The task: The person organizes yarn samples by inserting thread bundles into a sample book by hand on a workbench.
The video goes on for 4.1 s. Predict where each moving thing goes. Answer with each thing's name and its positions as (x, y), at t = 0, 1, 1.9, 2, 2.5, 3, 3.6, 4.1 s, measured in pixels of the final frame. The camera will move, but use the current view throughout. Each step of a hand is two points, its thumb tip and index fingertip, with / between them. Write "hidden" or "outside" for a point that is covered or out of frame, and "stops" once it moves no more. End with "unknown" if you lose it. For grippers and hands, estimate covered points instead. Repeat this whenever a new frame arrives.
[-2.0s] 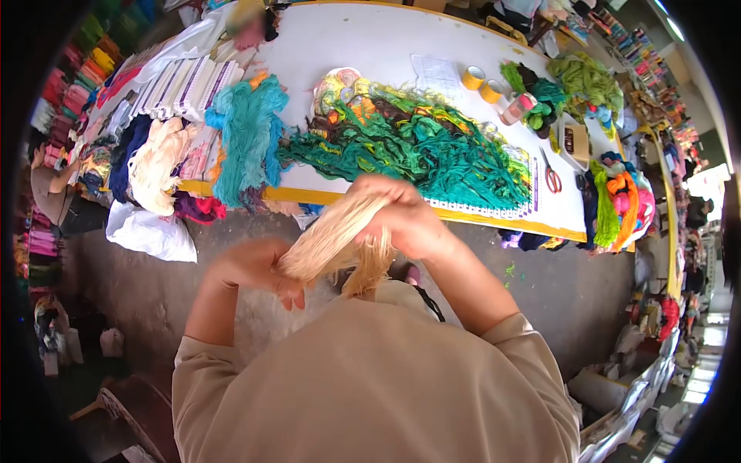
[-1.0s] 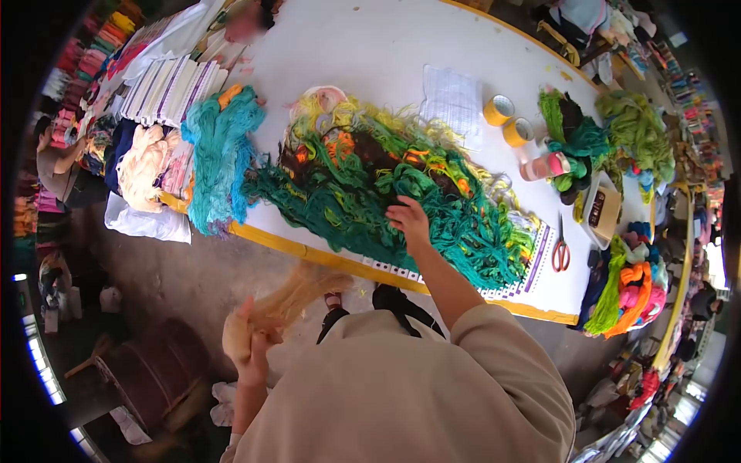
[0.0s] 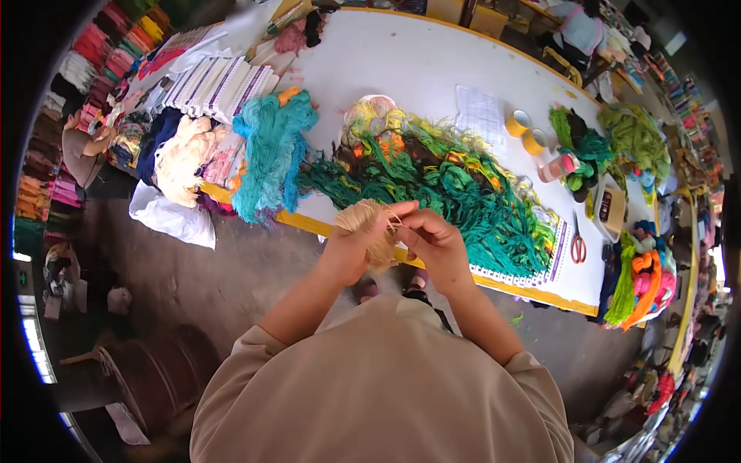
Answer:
large beige thread skein: (366, 225) (319, 258) (341, 247) (340, 247) (339, 244) (342, 253) (279, 224) (248, 228)
left hand: (380, 210)/(407, 209) (350, 313)/(402, 250) (358, 239)/(407, 223) (367, 243)/(403, 226) (379, 248)/(397, 240) (391, 265)/(402, 246) (245, 190)/(250, 192) (228, 188)/(240, 183)
right hand: (401, 233)/(402, 231) (385, 282)/(391, 259) (401, 262)/(405, 255) (410, 260)/(409, 258) (404, 283)/(395, 285) (416, 286)/(408, 290) (613, 303)/(613, 308) (607, 305)/(603, 286)

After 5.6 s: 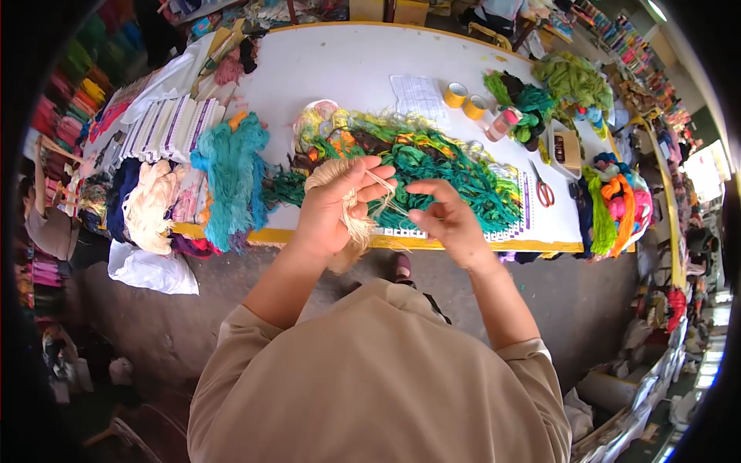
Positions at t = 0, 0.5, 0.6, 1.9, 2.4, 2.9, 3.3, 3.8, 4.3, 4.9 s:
large beige thread skein: (343, 199) (329, 200) (326, 193) (333, 204) (348, 210) (345, 202) (262, 223) (309, 202) (329, 201) (344, 212)
thin beige thread bundle: hidden hidden hidden hidden hidden (407, 205) (436, 201) (469, 196) (391, 185) (404, 185)
left hand: (354, 162)/(372, 161) (337, 166)/(355, 162) (350, 174)/(358, 157) (312, 166)/(370, 163) (386, 215)/(392, 176) (377, 205)/(382, 208) (216, 188)/(219, 189) (303, 171)/(347, 163) (351, 199)/(371, 172) (348, 188)/(388, 181)
right hand: (413, 215)/(412, 194) (387, 212)/(387, 206) (388, 212)/(388, 207) (568, 187)/(560, 177) (392, 199)/(389, 199) (448, 184)/(441, 183) (627, 243)/(623, 254) (421, 192)/(415, 177) (367, 199)/(364, 195) (395, 196)/(391, 198)

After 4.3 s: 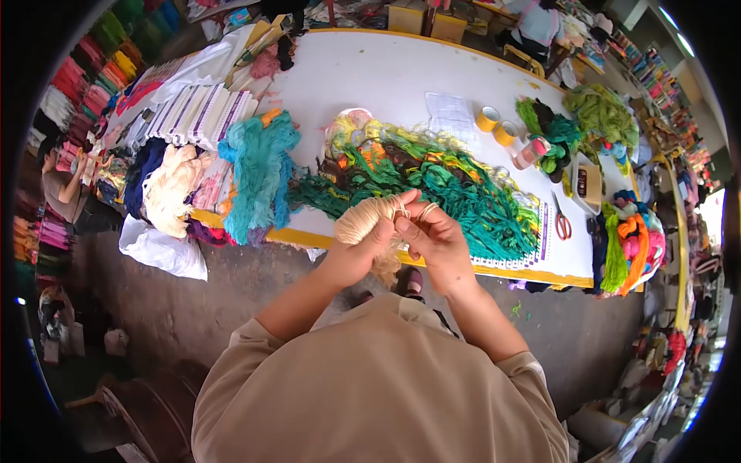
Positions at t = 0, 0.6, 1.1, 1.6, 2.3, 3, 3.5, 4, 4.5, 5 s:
large beige thread skein: (366, 219) (379, 231) (387, 236) (380, 224) (384, 227) (359, 224) (263, 237) (279, 251) (355, 275) (301, 241)
thin beige thread bundle: (427, 211) (438, 212) (433, 220) (438, 219) (436, 217) (419, 234) (488, 283) (500, 285) (438, 267) (536, 270)
left hand: (389, 221)/(410, 195) (387, 209)/(424, 206) (391, 214)/(423, 207) (406, 223)/(418, 219) (400, 213)/(413, 214) (358, 200)/(371, 213) (181, 193)/(187, 194) (306, 249)/(326, 236) (344, 289)/(347, 283) (312, 230)/(321, 231)
right hand: (403, 222)/(400, 217) (430, 222)/(425, 223) (421, 232)/(418, 231) (427, 231)/(426, 230) (430, 224)/(424, 223) (448, 249)/(444, 255) (587, 281)/(588, 287) (448, 289)/(451, 290) (488, 258)/(480, 249) (569, 254)/(567, 252)

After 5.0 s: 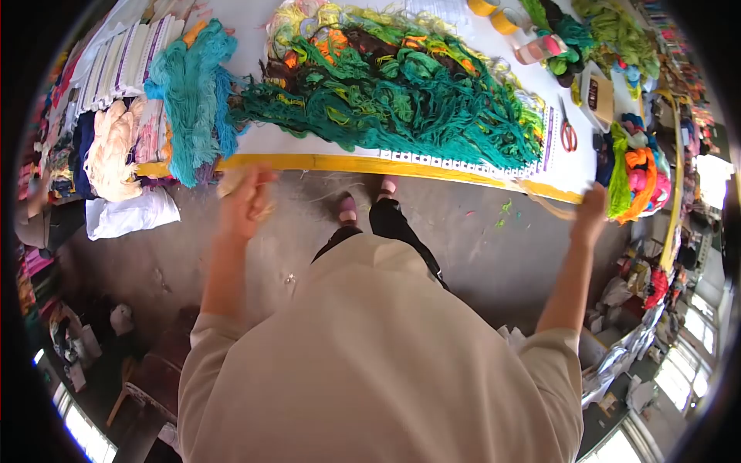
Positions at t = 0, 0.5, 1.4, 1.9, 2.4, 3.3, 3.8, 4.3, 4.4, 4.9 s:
large beige thread skein: (241, 189) (340, 153) (337, 141) (365, 149) (283, 151) (168, 282) (137, 266) (156, 270) (174, 273) (279, 277)
thin beige thread bundle: (550, 204) (469, 163) (378, 146) (389, 153) (330, 139) (224, 148) stops
left hand: (251, 171)/(265, 166) (376, 149)/(375, 160) (359, 139)/(358, 144) (386, 160)/(387, 163) (260, 122)/(265, 130) (62, 326)/(87, 311) (78, 285)/(85, 268) (127, 268)/(157, 233) (132, 264)/(180, 220) (214, 240)/(315, 222)
right hand: (588, 191)/(586, 188) (397, 145)/(398, 144) (393, 147)/(397, 144) (386, 152)/(391, 148) (388, 157)/(395, 148) (270, 233)/(273, 232) (404, 241)/(404, 250) (382, 225)/(386, 234) (361, 229)/(366, 236) (281, 238)/(288, 225)

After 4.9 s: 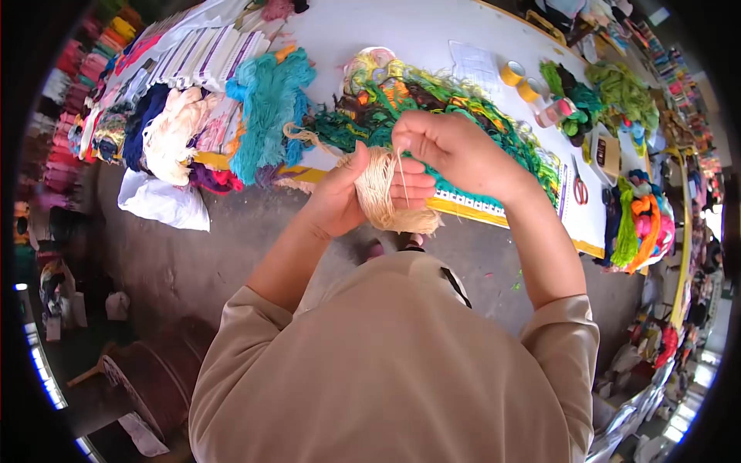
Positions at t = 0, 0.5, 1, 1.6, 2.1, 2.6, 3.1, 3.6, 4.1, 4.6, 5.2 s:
large beige thread skein: (380, 191) (389, 179) (398, 178) (414, 169) (400, 157) (405, 152) (412, 153) (413, 151) (372, 141) (267, 167) (390, 175)
thin beige thread bundle: (401, 168) (414, 167) (442, 161) (461, 151) (453, 150) (458, 141) (460, 137) (458, 143) (474, 144) (508, 222) (502, 194)
left hand: (353, 138)/(414, 161) (370, 131)/(441, 143) (391, 129)/(440, 134) (429, 143)/(466, 147) (428, 142)/(449, 146) (413, 122)/(449, 129) (420, 125)/(454, 131) (430, 126)/(459, 130) (363, 104)/(373, 117) (212, 131)/(217, 130) (421, 174)/(423, 180)
right hand: (403, 148)/(406, 144) (408, 196)/(415, 185) (456, 173)/(452, 174) (476, 159)/(469, 160) (445, 164)/(447, 162) (466, 144)/(456, 143) (459, 145)/(456, 150) (445, 158)/(445, 153) (507, 158)/(503, 162) (619, 240)/(616, 241) (463, 194)/(463, 194)

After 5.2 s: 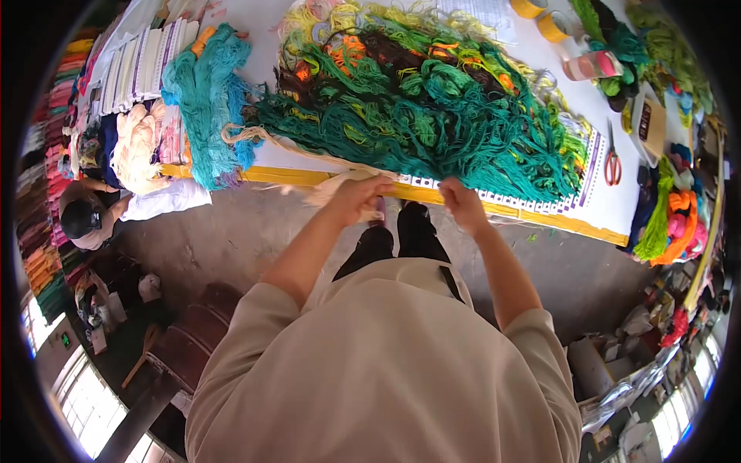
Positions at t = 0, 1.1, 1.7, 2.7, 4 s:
large beige thread skein: (342, 185) (371, 162) (404, 180) (373, 170) (317, 161)
thin beige thread bundle: (492, 216) (404, 181) (425, 189) (316, 136) (306, 135)
left hand: (382, 179)/(388, 181) (389, 163)/(389, 170) (416, 195)/(421, 197) (410, 174)/(408, 174) (332, 155)/(334, 163)
right hand: (446, 192)/(447, 191) (426, 180)/(426, 177) (416, 181)/(417, 173) (418, 180)/(419, 166) (390, 178)/(389, 185)

